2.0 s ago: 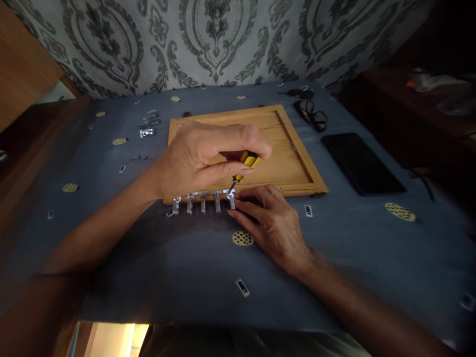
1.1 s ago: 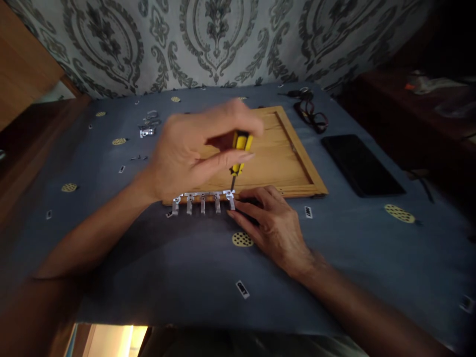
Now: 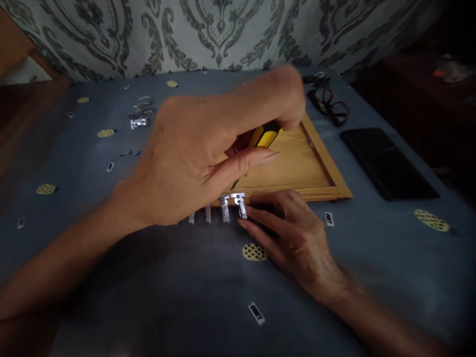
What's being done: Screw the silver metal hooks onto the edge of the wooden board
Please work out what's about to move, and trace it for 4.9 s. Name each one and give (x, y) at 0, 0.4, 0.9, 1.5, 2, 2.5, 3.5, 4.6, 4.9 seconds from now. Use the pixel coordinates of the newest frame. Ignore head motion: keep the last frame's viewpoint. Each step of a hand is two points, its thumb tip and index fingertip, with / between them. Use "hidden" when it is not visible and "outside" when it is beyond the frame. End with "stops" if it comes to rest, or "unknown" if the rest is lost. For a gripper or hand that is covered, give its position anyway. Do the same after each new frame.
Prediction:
yellow and black screwdriver: (258, 147) (266, 146) (269, 153) (275, 158) (266, 156) (256, 145) (273, 159) (251, 145) (250, 146)
left hand: (266, 149)/(274, 140) (312, 141)/(270, 148) (272, 156)/(277, 151) (281, 148)/(281, 159) (276, 151)/(274, 151) (275, 148)/(270, 141) (277, 147)/(274, 156) (274, 146)/(271, 131) (270, 154)/(274, 139)

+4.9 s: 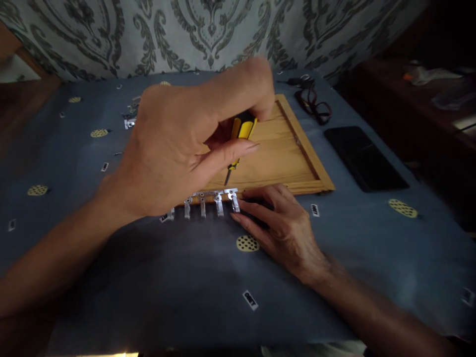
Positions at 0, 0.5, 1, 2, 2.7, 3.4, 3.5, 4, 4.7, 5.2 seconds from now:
yellow and black screwdriver: (239, 142) (243, 145) (246, 148) (200, 172) (207, 174) stops
left hand: (255, 147)/(257, 133) (251, 152)/(255, 132) (251, 154)/(255, 139) (188, 172)/(187, 169) (227, 228)/(208, 193) (224, 218)/(208, 199) (225, 219)/(208, 200) (226, 217)/(208, 200) (219, 206)/(202, 188) (162, 167)/(169, 168)

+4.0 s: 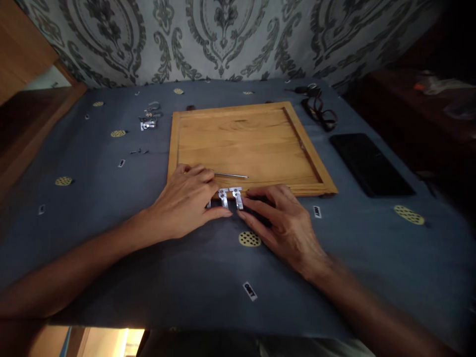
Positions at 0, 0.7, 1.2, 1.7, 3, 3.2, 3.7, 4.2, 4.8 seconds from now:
small metal screw: hidden hidden hidden hidden (133, 153) (132, 152) (130, 147) (128, 141) (264, 302)
left hand: (231, 213)/(214, 197) (225, 200)/(210, 184) (175, 163)/(180, 165) (196, 205)/(193, 183) (132, 152)/(130, 146) (138, 156)/(135, 146) (137, 157)/(134, 148) (129, 140)/(128, 143) (268, 301)/(260, 302)
right hand: (243, 211)/(237, 202) (242, 211)/(238, 204) (242, 210)/(238, 204) (241, 211)/(237, 204) (256, 206)/(246, 199) (255, 205)/(247, 200) (256, 205)/(246, 199) (259, 204)/(249, 201) (257, 303)/(243, 311)

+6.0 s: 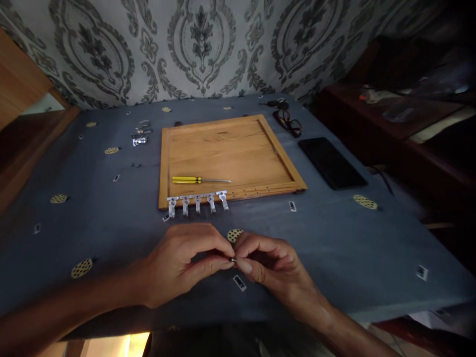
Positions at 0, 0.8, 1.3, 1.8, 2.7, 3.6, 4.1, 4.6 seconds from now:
small metal screw: (234, 260) (201, 209) (216, 173) (215, 188) hidden hidden hidden hidden
left hand: (230, 261)/(232, 262) (200, 210)/(199, 211) (215, 170)/(212, 174) (213, 183)/(212, 188) (218, 189)/(219, 194) (219, 190)/(217, 198) (223, 193)/(221, 200) (221, 193)/(226, 200)
right hand: (237, 260)/(237, 265) (237, 226)/(236, 231) (235, 213)/(230, 218) (234, 209)/(228, 212) (234, 211)/(227, 209) stops

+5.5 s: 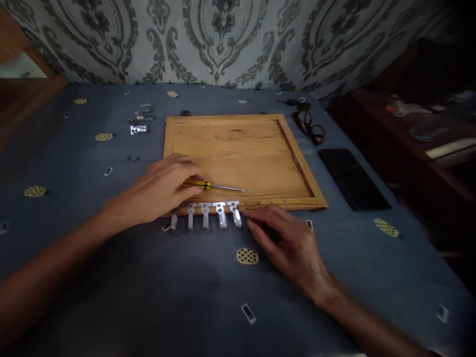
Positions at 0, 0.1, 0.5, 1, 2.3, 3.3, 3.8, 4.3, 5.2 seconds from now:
yellow and black screwdriver: (207, 185) (207, 185) (203, 184) (218, 164) (237, 193) (263, 193) (270, 197) (274, 196) (294, 203)
small metal screw: (233, 207) (233, 207) (233, 207) (233, 207) (233, 207) (237, 208) (239, 210) (239, 209) (244, 211)
left hand: (201, 186)/(202, 185) (199, 186)/(200, 185) (190, 185)/(191, 183) (209, 165)/(195, 151) (238, 192)/(232, 173) (269, 201)/(275, 171) (266, 194)/(294, 156) (278, 199)/(300, 178) (283, 188)/(320, 166)
right hand: (251, 222)/(241, 216) (252, 219)/(242, 211) (255, 213)/(248, 192) (257, 213)/(252, 188) (257, 218)/(249, 192) (256, 219)/(246, 194) (256, 220)/(246, 195) (257, 219)/(247, 195) (269, 209)/(251, 188)

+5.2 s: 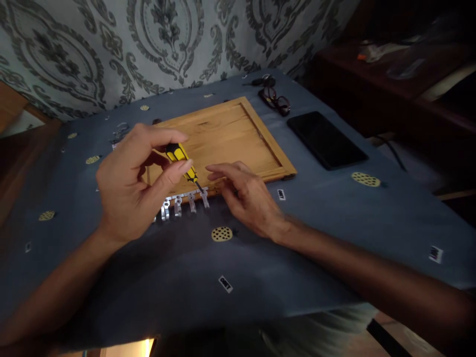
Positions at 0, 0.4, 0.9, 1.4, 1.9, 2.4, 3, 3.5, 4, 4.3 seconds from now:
right hand: (226, 186)/(203, 171) (224, 189)/(202, 175) (224, 190)/(202, 176) (224, 190)/(202, 179) (200, 211)/(199, 181) stops

